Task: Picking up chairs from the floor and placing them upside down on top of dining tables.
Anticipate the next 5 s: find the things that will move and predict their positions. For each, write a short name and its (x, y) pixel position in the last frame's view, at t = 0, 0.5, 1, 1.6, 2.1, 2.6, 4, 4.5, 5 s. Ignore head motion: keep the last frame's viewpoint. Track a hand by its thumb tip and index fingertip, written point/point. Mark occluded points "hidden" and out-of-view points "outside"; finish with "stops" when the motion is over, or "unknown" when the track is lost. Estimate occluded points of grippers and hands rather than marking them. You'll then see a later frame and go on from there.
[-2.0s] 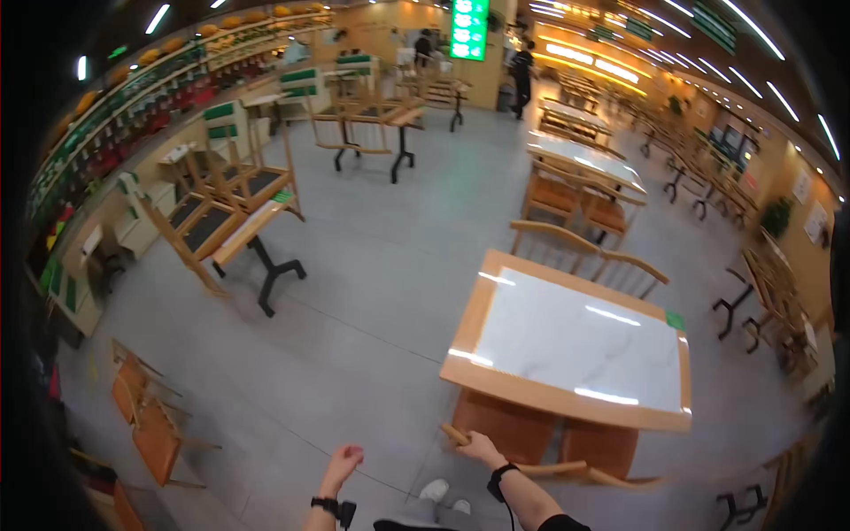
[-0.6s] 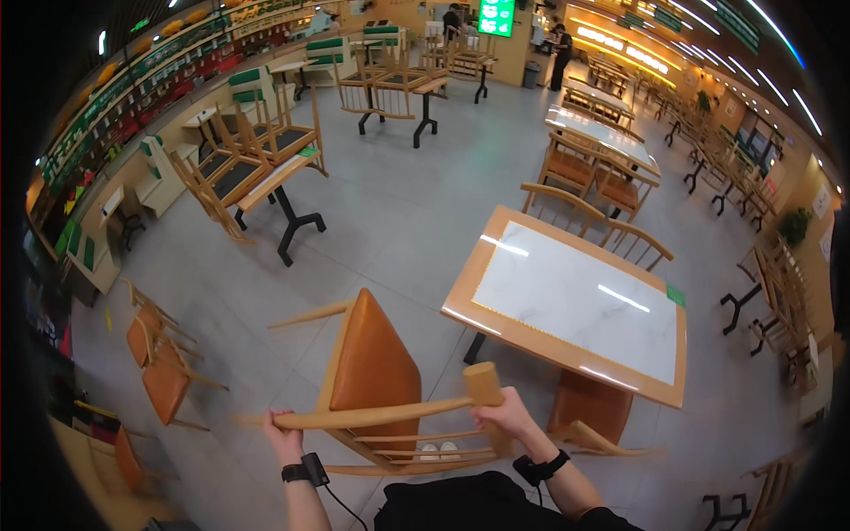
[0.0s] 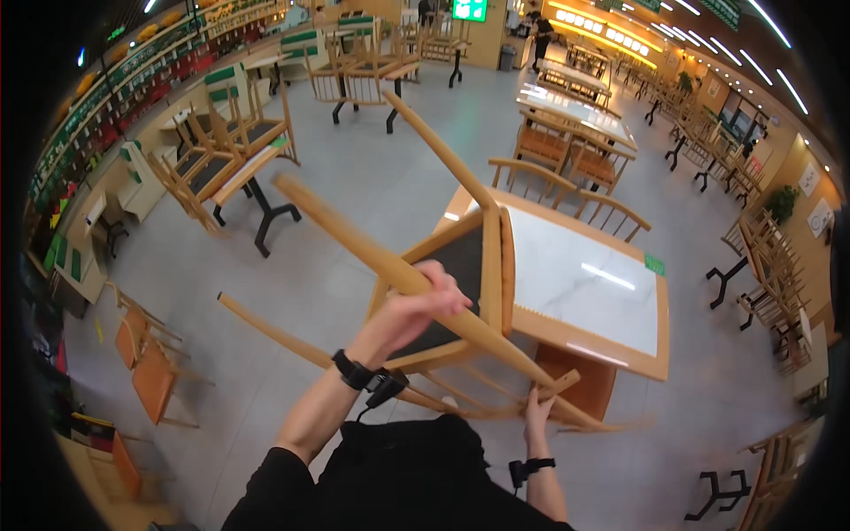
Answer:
wooden chair with orange seat: (445, 299) (472, 283) (486, 294) (489, 293) (487, 293) (489, 296) (496, 298) stops
left hand: (452, 295)/(438, 297) (579, 300)/(565, 298) (564, 373)/(562, 368) (430, 367)/(432, 359) (420, 302)/(415, 303) (424, 302)/(419, 304) (418, 308)/(416, 299) (412, 320)/(406, 299) (426, 340)/(394, 317)
right hand: (533, 389)/(548, 386) (503, 386)/(503, 389) (563, 370)/(576, 349) (559, 347)/(560, 362) (565, 333)/(567, 346) (572, 340)/(575, 354) (565, 342)/(563, 355) (547, 376)/(568, 352) (566, 421)/(575, 406)

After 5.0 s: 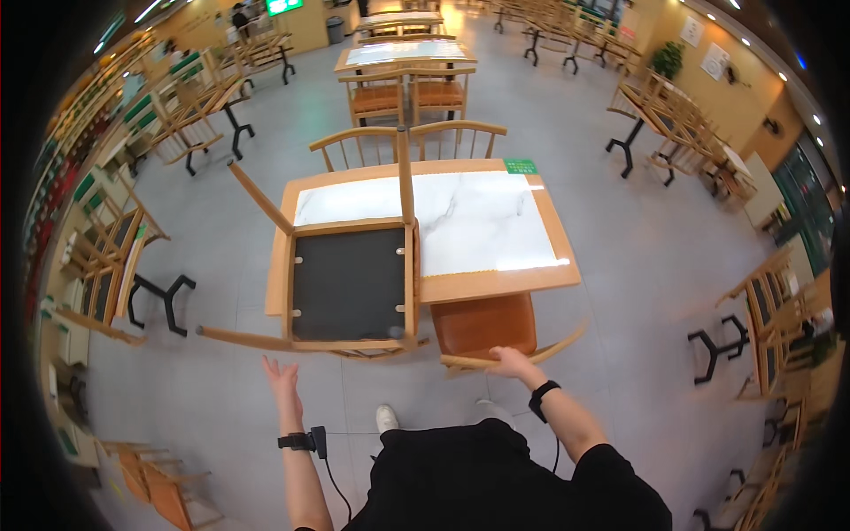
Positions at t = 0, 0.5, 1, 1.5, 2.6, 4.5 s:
wooden chair with orange seat: (485, 329) (495, 330) (510, 350) (529, 394) (587, 407) (653, 392)
left hand: (294, 364)/(264, 354) (394, 455)/(355, 451) (476, 523)/(454, 521) (534, 491)/(526, 488) (574, 431)/(576, 430) (649, 452)/(639, 468)
right hand: (486, 372)/(491, 351) (480, 373)/(479, 362) (525, 404)/(523, 397) (551, 424)/(552, 415) (666, 339)/(660, 327) (727, 350)/(729, 358)

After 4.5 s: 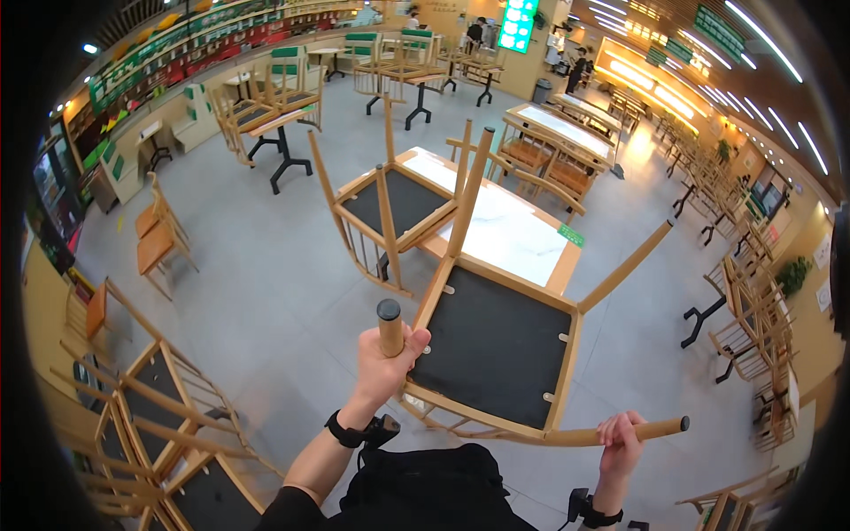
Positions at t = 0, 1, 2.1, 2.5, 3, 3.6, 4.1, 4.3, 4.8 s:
wooden chair with orange seat: (494, 348) (490, 258) (491, 266) stops
left hand: (425, 330)/(410, 356) (444, 210)/(432, 223) (429, 243)/(424, 232) (434, 243)/(427, 232) (436, 245)/(429, 234) (430, 248)/(429, 223) (410, 298)/(409, 287) (457, 338)/(461, 332) (594, 338)/(591, 346)
right hand: (623, 415)/(623, 436) (555, 291)/(556, 304) (541, 312)/(544, 316) (546, 300)/(548, 306) (552, 298)/(554, 301) (529, 302)/(561, 307) (545, 359)/(572, 356) (559, 381)/(581, 376) (621, 414)/(627, 408)

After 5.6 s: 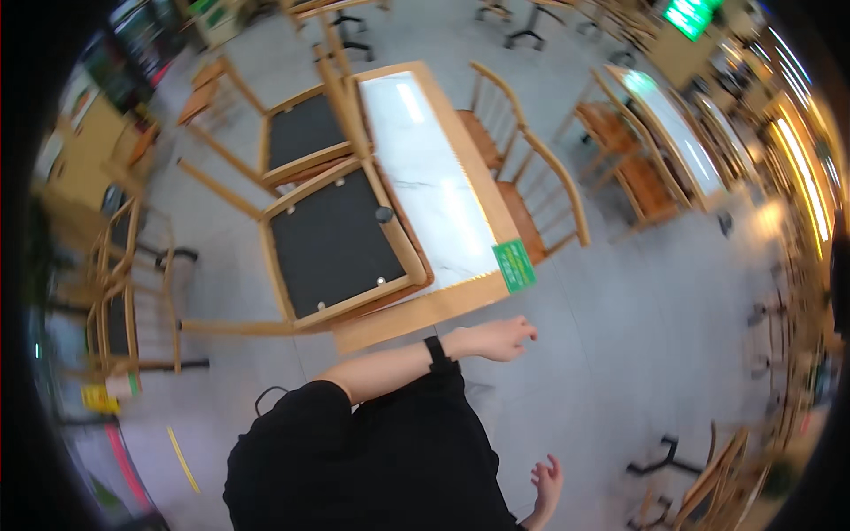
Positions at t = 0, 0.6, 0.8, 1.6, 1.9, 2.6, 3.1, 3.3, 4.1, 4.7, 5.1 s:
wooden chair with orange seat: (523, 219) (523, 219) (523, 219) (523, 219) (523, 219) (510, 223) (503, 226) (525, 228) (623, 256) (620, 233) (640, 218)
left hand: (519, 350)/(531, 339) (593, 274)/(591, 264) (591, 255)/(587, 247) (563, 219)/(558, 221) (561, 249)/(557, 250) (632, 234)/(628, 237) (637, 222)/(634, 224) (642, 224)/(638, 227) (662, 273)/(651, 273) (642, 208)/(642, 218) (642, 183)/(640, 200)
right hand: (541, 464)/(549, 455) (668, 352)/(667, 343) (667, 313)/(665, 304) (621, 173)/(612, 169) (567, 156)/(555, 159) (564, 216)/(549, 223) (553, 217)/(549, 219) (564, 216)/(562, 216) (628, 186)/(622, 186) (591, 162)/(578, 168) (678, 214)/(670, 211)

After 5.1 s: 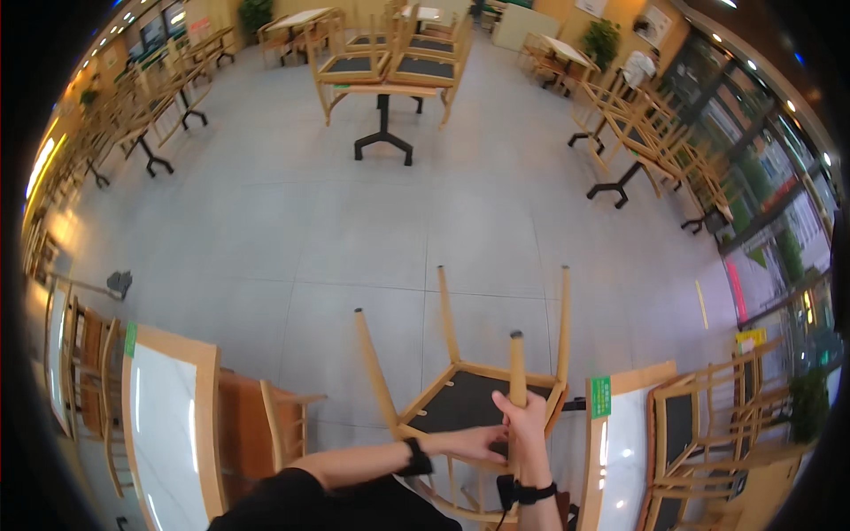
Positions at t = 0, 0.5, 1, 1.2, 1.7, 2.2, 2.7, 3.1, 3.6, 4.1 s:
wooden chair with orange seat: (471, 414) (485, 407) (559, 420) (582, 446) (613, 465) (615, 459) (609, 458) stops
left hand: (497, 453)/(511, 432) (396, 331)/(386, 317) (522, 361)/(505, 367) (585, 395)/(573, 397) (638, 424)/(625, 422) (631, 421)/(624, 417) (616, 433)/(606, 428) (608, 435)/(600, 429) (605, 440)/(610, 429) (591, 433)/(615, 412)
right hand: (495, 396)/(505, 405) (523, 436)/(526, 449) (579, 530)/outside outside outside outside outside outside outside outside

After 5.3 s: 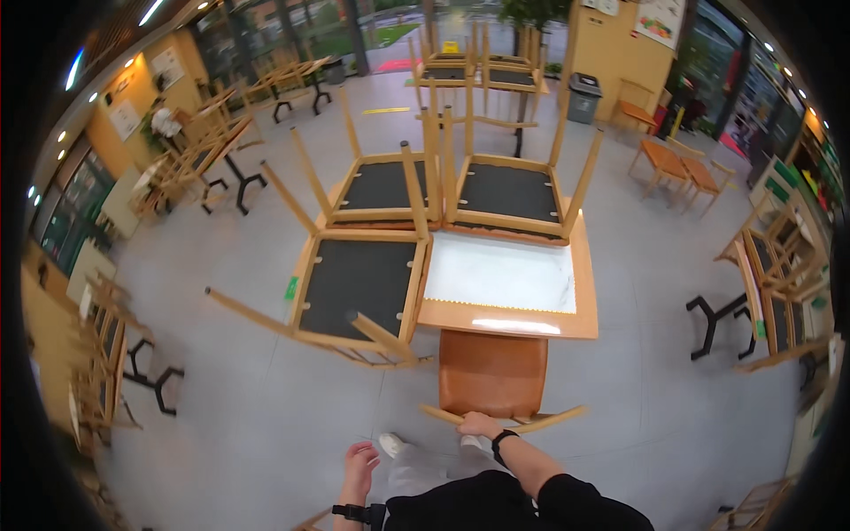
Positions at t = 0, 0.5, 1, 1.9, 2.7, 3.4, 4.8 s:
wooden chair with orange seat: (491, 377) (504, 389) (507, 426) (533, 461) (551, 503) (577, 525) (523, 309)
left hand: (370, 451)/(366, 444) (431, 515)/(427, 510) outside/(493, 530) (491, 517)/(493, 518) (608, 497)/(601, 479) outside (449, 327)/(441, 347)
right hand: (460, 429)/(463, 424) (500, 449)/(501, 441) (522, 478)/(527, 470) (661, 460)/(656, 455) outside/(580, 520) (658, 508)/(672, 498) (613, 343)/(618, 354)

